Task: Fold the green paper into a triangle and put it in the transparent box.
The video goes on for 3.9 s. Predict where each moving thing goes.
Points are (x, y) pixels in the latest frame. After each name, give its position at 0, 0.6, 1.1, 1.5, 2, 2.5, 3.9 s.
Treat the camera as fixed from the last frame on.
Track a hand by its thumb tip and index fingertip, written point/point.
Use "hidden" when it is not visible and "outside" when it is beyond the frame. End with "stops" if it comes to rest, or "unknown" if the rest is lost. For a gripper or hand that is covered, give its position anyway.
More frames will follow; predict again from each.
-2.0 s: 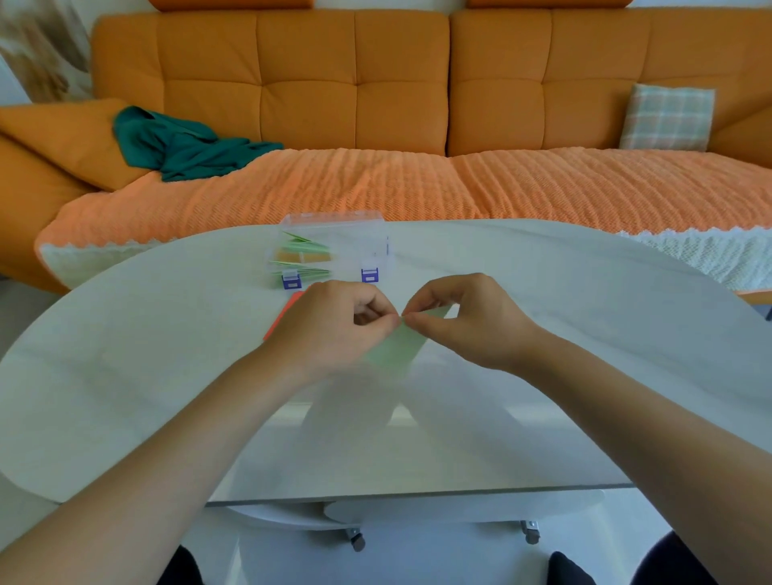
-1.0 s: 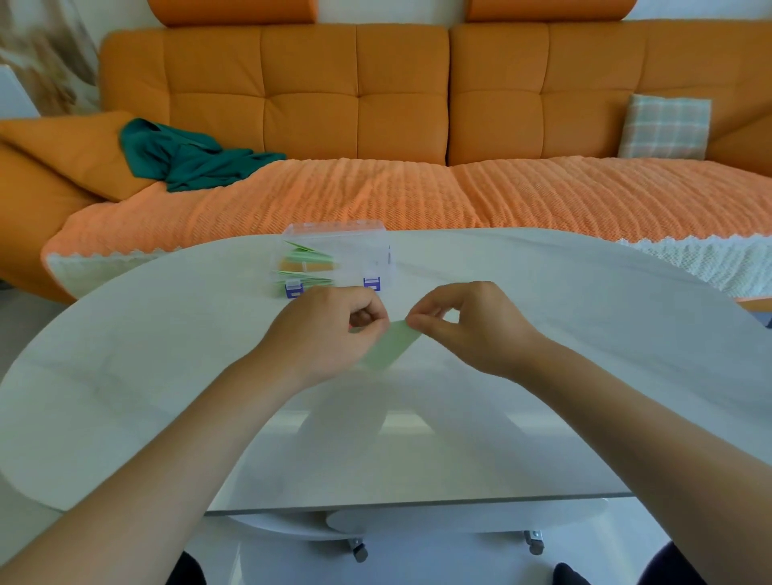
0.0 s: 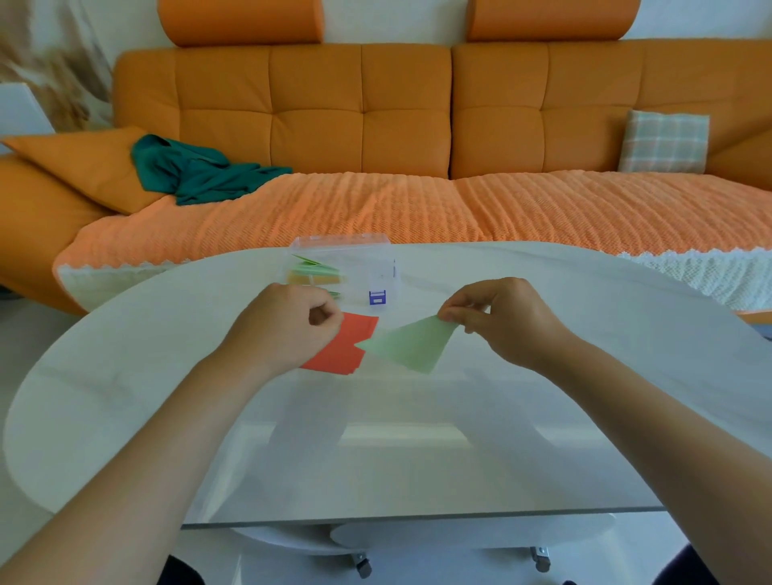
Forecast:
light green paper sheet: (414, 343) (397, 338) (395, 317) (399, 321) (410, 335) (413, 340) (426, 391)
left hand: (335, 318)/(337, 329) (381, 327)/(386, 331) (396, 329)/(401, 320) (401, 324)/(402, 317) (399, 327)/(404, 324) (399, 331)/(402, 314) (393, 380)/(417, 389)
right hand: (447, 311)/(443, 318) (447, 344)/(413, 320) (406, 325)/(415, 329) (411, 325)/(424, 338) (414, 324)/(420, 313) (422, 331)/(420, 336) (422, 367)/(421, 371)

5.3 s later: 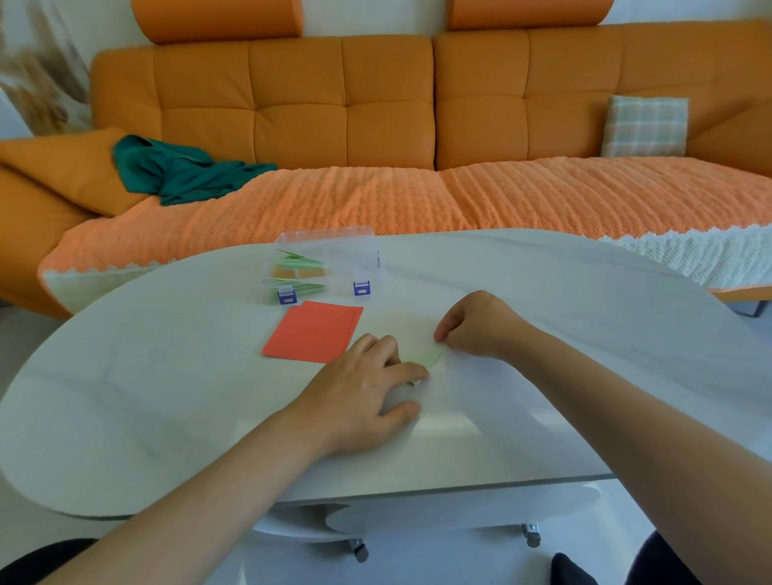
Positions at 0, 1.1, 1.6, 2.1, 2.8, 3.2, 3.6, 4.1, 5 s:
light green paper sheet: (423, 359) (418, 364) (420, 363) (404, 355) (391, 358) (365, 328) (383, 354) (401, 321) (403, 346)
left hand: (419, 399)/(429, 368) (416, 402)/(416, 376) (424, 378)/(410, 366) (393, 339)/(399, 353) (386, 330)/(392, 342) (349, 307)/(352, 321) (384, 330)/(391, 337) (346, 317)/(349, 330) (385, 333)/(392, 350)
right hand: (452, 333)/(435, 340) (426, 356)/(429, 343) (421, 372)/(410, 358) (408, 349)/(408, 354) (401, 332)/(402, 343) (431, 315)/(432, 327) (397, 326)/(400, 338) (424, 301)/(426, 313) (401, 314)/(402, 330)

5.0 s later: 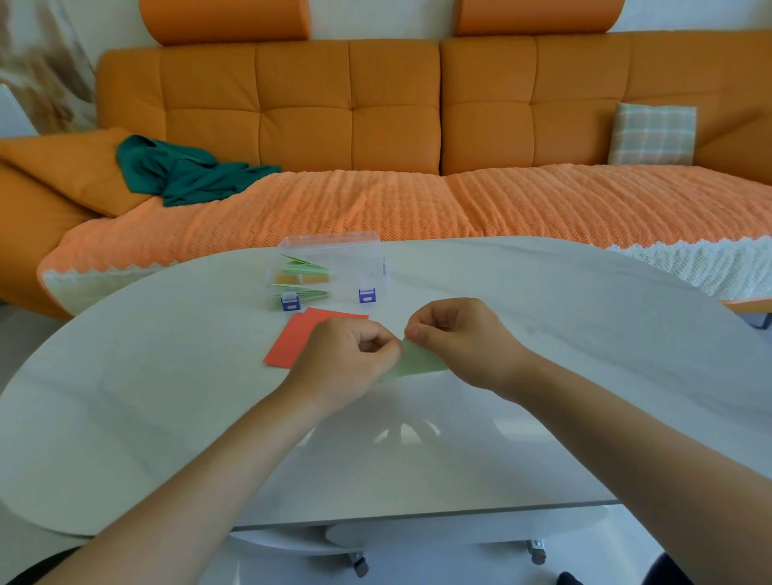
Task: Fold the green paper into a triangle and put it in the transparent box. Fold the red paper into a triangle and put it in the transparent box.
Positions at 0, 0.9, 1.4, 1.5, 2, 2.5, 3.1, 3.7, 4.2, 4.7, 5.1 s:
light green paper sheet: (413, 361) (367, 317) (322, 261) (307, 254) (303, 286) (291, 287) (301, 295) stops
red paper sheet: (305, 334) (305, 334) (305, 334) (305, 334) (305, 334) (305, 334) (305, 334) (327, 336) (322, 336) (318, 332) (337, 339)
left hand: (393, 345)/(400, 364) (353, 302)/(354, 312) (264, 282)/(258, 299) (258, 280)/(259, 272) (269, 296)/(281, 276) (276, 299)/(283, 285) (304, 338)/(308, 314) (314, 347)/(322, 329) (305, 348)/(315, 345) (311, 354)/(327, 346) (350, 358)/(361, 361)
right hand: (410, 327)/(411, 344) (375, 306)/(380, 317) (332, 254)/(338, 259) (315, 246)/(324, 252) (301, 284)/(321, 285) (306, 282)/(288, 292) (319, 336)/(307, 318) (327, 352)/(323, 322) (337, 340)/(331, 344) (322, 366)/(334, 348) (352, 344)/(373, 359)

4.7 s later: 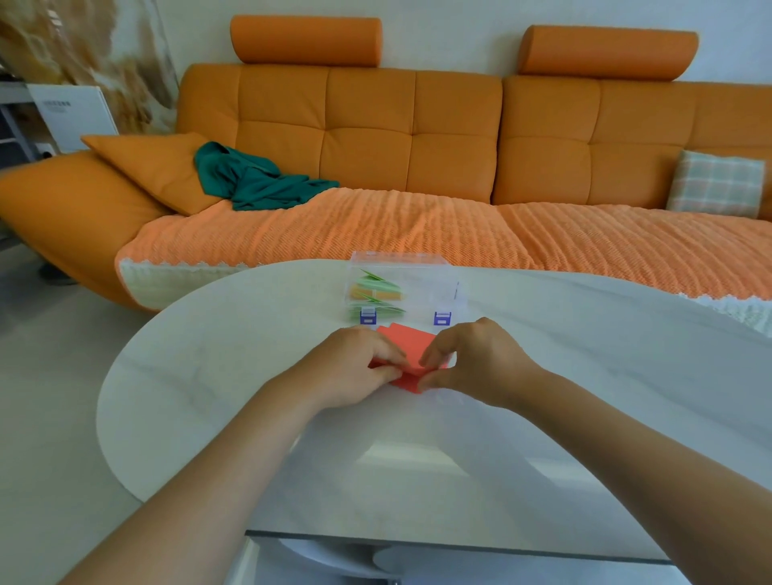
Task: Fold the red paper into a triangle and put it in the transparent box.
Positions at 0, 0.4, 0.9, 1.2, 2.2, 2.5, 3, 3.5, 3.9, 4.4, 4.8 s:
red paper sheet: (410, 351) (426, 358) (490, 391) (498, 389) (473, 370) (472, 369) (474, 377) (479, 403) (477, 402) (484, 401) (478, 397)
left hand: (402, 371)/(418, 365) (446, 382)/(457, 385) (492, 391)/(503, 390) (513, 403)/(511, 403) (489, 356)/(506, 346) (488, 350)/(492, 331) (492, 355)/(500, 338) (496, 377)/(491, 364) (509, 411)/(508, 401) (517, 440)/(520, 411) (518, 459)/(504, 428)
right hand: (415, 385)/(424, 369) (462, 368)/(474, 385) (528, 365)/(520, 367) (520, 368)/(513, 360) (508, 355)/(501, 358) (511, 349)/(492, 349) (513, 351)/(485, 357) (505, 374)/(505, 391) (506, 372)/(506, 391) (506, 378)/(496, 391) (509, 383)/(504, 394)

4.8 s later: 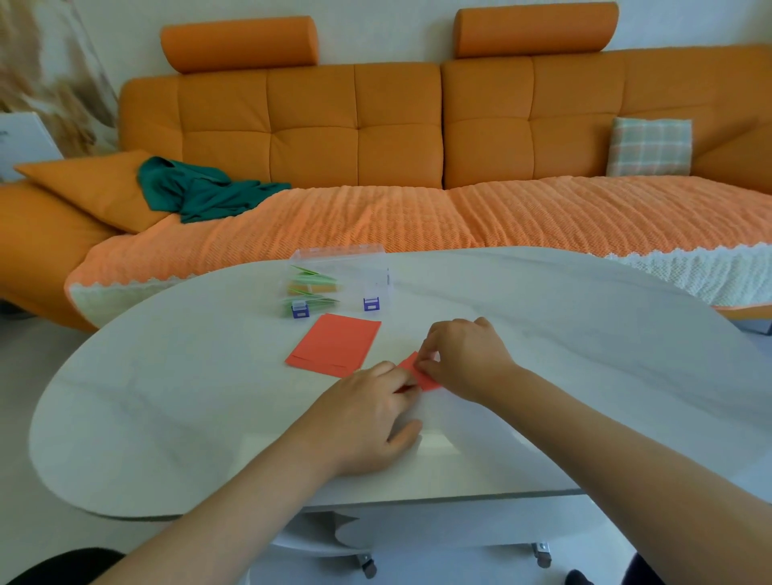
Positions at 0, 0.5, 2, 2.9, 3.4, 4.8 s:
red paper sheet: (416, 373) (410, 370) (394, 368) (409, 372) (412, 373) (398, 377)
left hand: (418, 420)/(416, 395) (428, 429)/(431, 386) (400, 402)/(408, 390) (406, 397)/(410, 392) (401, 380)/(411, 376) (395, 345)/(396, 358)
right hand: (422, 354)/(421, 365) (430, 372)/(425, 385) (417, 388)/(405, 393) (466, 375)/(464, 389) (412, 389)/(405, 374) (411, 352)/(410, 359)

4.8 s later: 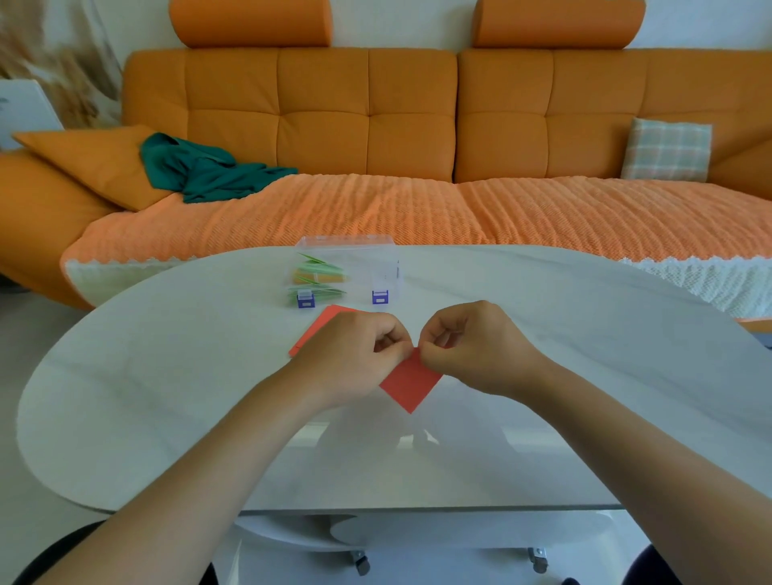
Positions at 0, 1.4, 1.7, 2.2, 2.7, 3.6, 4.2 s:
red paper sheet: (410, 376) (416, 343) (404, 378) (397, 334) (402, 323) (415, 341) (423, 382)
left hand: (409, 342)/(409, 356) (325, 344)/(325, 356) (399, 351)/(408, 349) (386, 328)/(398, 332) (403, 337)/(410, 322) (395, 326)/(400, 317) (401, 368)/(404, 371)
right hand: (425, 350)/(425, 358) (443, 313)/(437, 322) (420, 338)/(410, 331) (418, 368)/(409, 345) (417, 325)/(421, 332) (427, 330)/(423, 338) (428, 365)/(427, 373)

